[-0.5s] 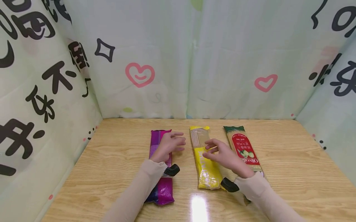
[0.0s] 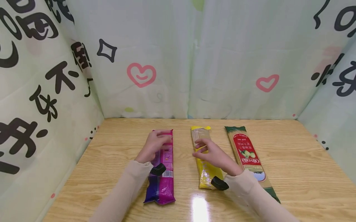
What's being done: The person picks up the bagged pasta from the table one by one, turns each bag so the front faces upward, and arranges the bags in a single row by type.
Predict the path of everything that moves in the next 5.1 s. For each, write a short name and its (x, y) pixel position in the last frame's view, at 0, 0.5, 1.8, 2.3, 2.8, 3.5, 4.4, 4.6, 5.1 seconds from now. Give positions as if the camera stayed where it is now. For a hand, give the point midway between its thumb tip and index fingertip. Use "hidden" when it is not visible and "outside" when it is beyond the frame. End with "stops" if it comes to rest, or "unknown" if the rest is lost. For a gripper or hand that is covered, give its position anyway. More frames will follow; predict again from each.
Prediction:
left hand: (176, 134) (165, 135) (155, 141) (157, 143) (159, 144) (159, 145) (161, 138) (162, 137) (167, 137)
right hand: (198, 147) (190, 149) (179, 155) (177, 153) (175, 155) (172, 153) (171, 147) (170, 147) (167, 148)

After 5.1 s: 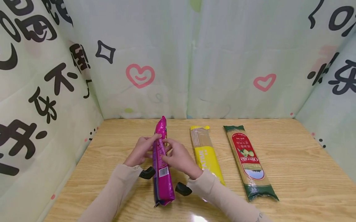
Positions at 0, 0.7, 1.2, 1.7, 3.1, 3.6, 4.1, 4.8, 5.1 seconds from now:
left hand: (166, 138) (161, 134) (161, 132) (163, 131) (158, 131) (163, 133) (164, 136) (161, 135) (159, 134)
right hand: (167, 148) (171, 146) (171, 151) (171, 152) (173, 151) (173, 152) (172, 153) (170, 153) (171, 157)

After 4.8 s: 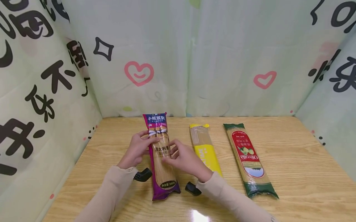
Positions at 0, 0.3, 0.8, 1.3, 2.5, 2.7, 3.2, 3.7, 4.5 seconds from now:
right hand: (170, 152) (171, 155) (173, 153) (173, 152) (172, 154) (172, 157) (171, 160) (173, 162) (181, 158)

